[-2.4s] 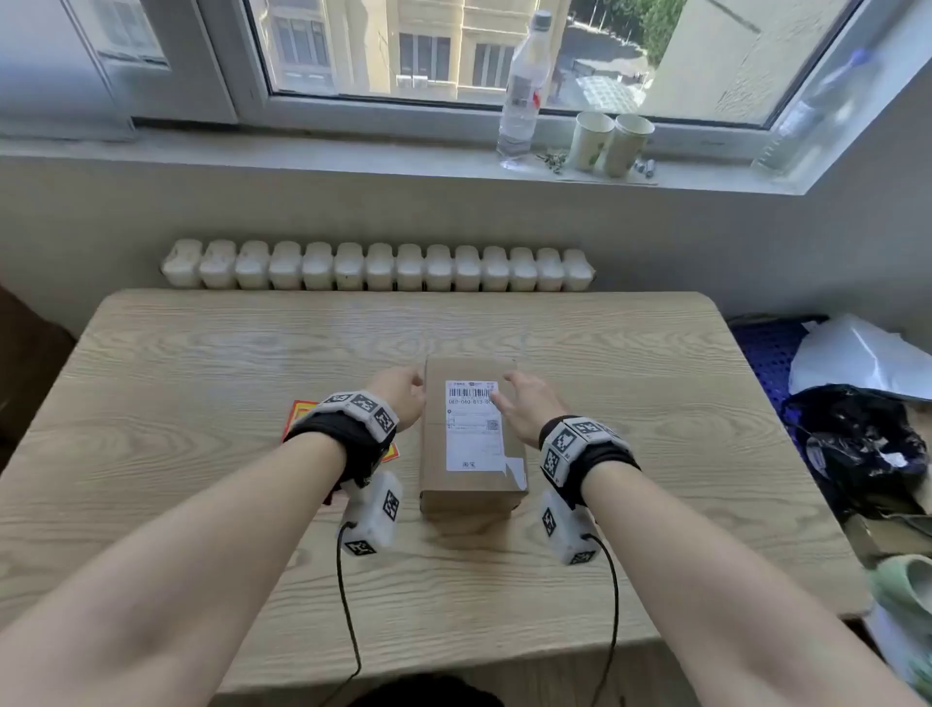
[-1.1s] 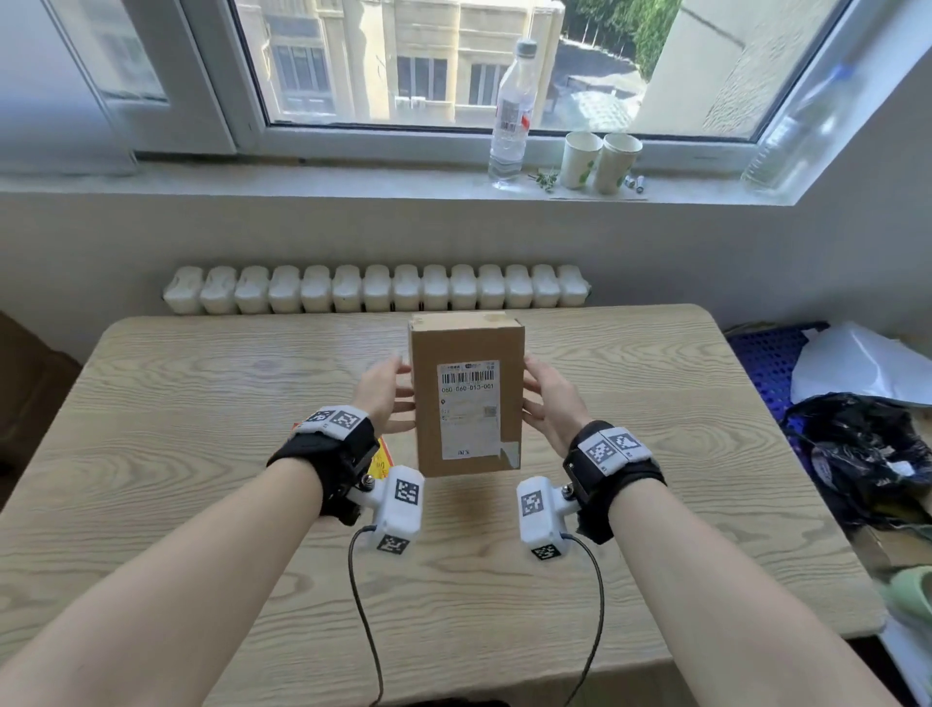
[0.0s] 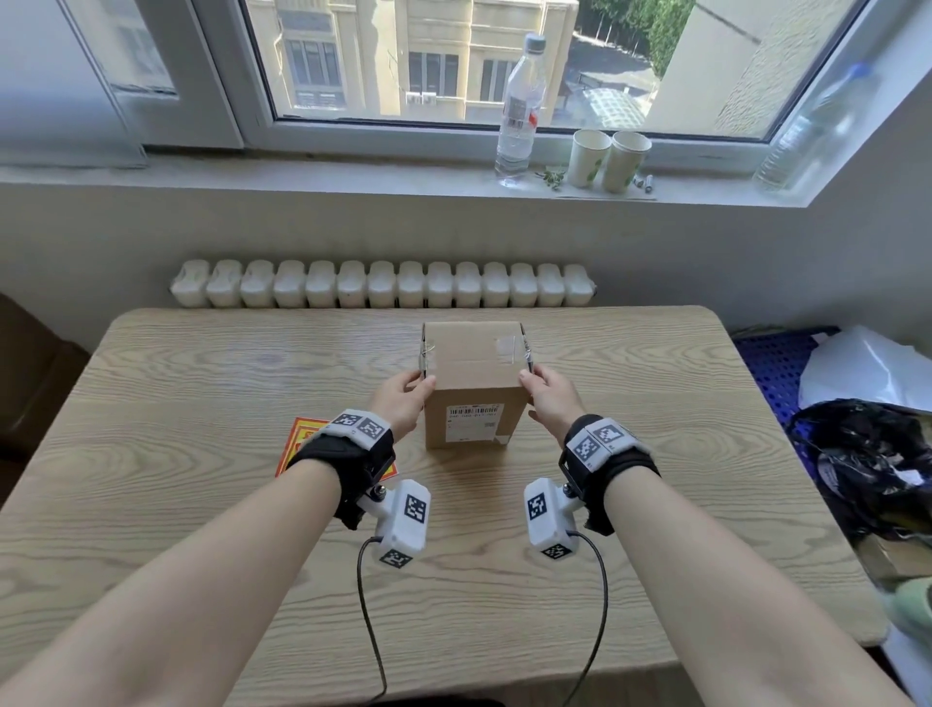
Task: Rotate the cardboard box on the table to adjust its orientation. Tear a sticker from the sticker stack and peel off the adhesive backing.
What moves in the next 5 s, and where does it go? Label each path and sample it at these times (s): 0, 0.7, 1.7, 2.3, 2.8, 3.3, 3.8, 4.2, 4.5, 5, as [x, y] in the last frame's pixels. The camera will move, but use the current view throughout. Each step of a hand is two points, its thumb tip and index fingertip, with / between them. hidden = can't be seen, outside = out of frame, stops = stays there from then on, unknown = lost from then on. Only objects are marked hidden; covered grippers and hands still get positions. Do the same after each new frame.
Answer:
yellow and red fragile sticker: hidden [318, 480] [327, 465] [324, 456] [318, 392] [297, 354] [301, 352] [303, 354] [302, 355] [288, 381]
left hand: [435, 376]/[426, 369] [287, 437]/[289, 411] [300, 513]/[315, 486] [318, 459]/[317, 459] [315, 398]/[327, 385] [319, 372]/[319, 352] [318, 368]/[317, 345] [321, 368]/[320, 344] [321, 365]/[322, 349] [290, 367]/[292, 370]
right hand: [519, 372]/[514, 370] [370, 399]/[367, 369] [350, 492]/[340, 480] [331, 455]/[329, 454] [333, 376]/[328, 389] [328, 349]/[315, 359] [332, 351]/[312, 357] [333, 350]/[313, 360] [328, 352]/[321, 360] [315, 366]/[313, 370]

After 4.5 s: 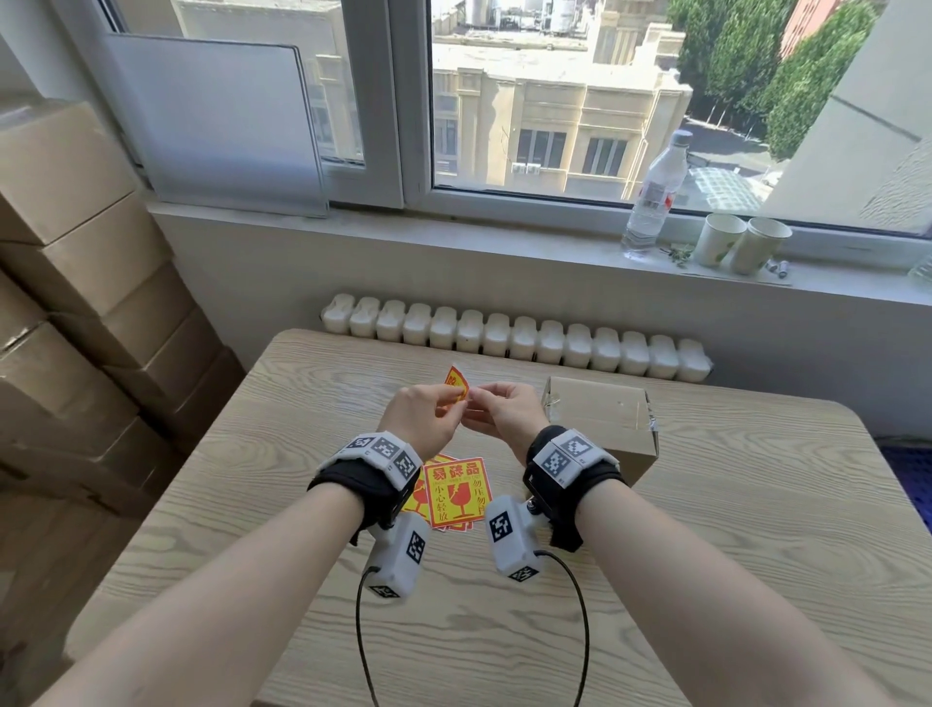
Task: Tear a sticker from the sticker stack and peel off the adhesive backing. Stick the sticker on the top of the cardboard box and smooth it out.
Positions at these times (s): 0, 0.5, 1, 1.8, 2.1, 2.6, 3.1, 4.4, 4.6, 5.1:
yellow and red fragile sticker: [454, 389] [438, 410] [418, 426] [362, 418] [329, 411] [362, 432] [421, 445] [606, 393] [615, 396] [607, 410]
white sticker backing paper: hidden [448, 411] [447, 424] [435, 454] [435, 477] [431, 504] [442, 533] stops
left hand: [466, 400]/[464, 386] [438, 397]/[437, 400] [405, 410]/[400, 400] [332, 391]/[335, 384] [328, 393]/[329, 390] [357, 411]/[354, 404] [426, 415]/[423, 409] [569, 391]/[557, 402] [575, 397]/[566, 411] [571, 411]/[564, 433]
right hand: [471, 390]/[466, 396] [458, 400]/[458, 404] [472, 420]/[468, 425] [480, 462]/[476, 464] [476, 466]/[472, 462] [466, 490]/[471, 485] [453, 396]/[452, 430] [631, 385]/[633, 386] [636, 395]/[645, 397] [622, 412]/[644, 406]

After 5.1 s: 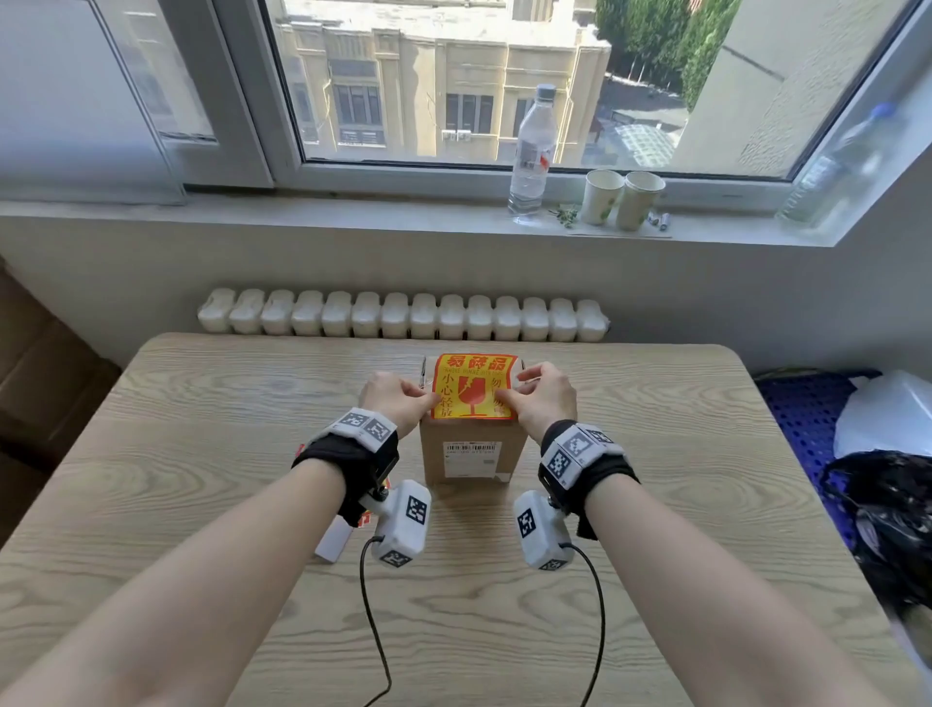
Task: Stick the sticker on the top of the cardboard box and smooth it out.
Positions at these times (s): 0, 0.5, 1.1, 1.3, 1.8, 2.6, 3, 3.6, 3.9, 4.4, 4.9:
left hand: [441, 392]/[435, 416] [444, 395]/[435, 404] [442, 396]/[429, 398] [446, 375]/[436, 375] [456, 386]/[456, 358] [454, 395]/[448, 354] [451, 405]/[446, 362] [461, 389]/[451, 357] [463, 382]/[453, 347] [463, 385]/[456, 347] [424, 388]/[435, 368]
right hand: [495, 386]/[519, 377] [496, 389]/[520, 376] [498, 390]/[522, 383] [500, 379]/[508, 369] [477, 391]/[487, 356] [480, 386]/[488, 350] [462, 404]/[479, 360] [469, 382]/[477, 347] [472, 384]/[474, 349] [484, 383]/[487, 348] [513, 405]/[544, 380]

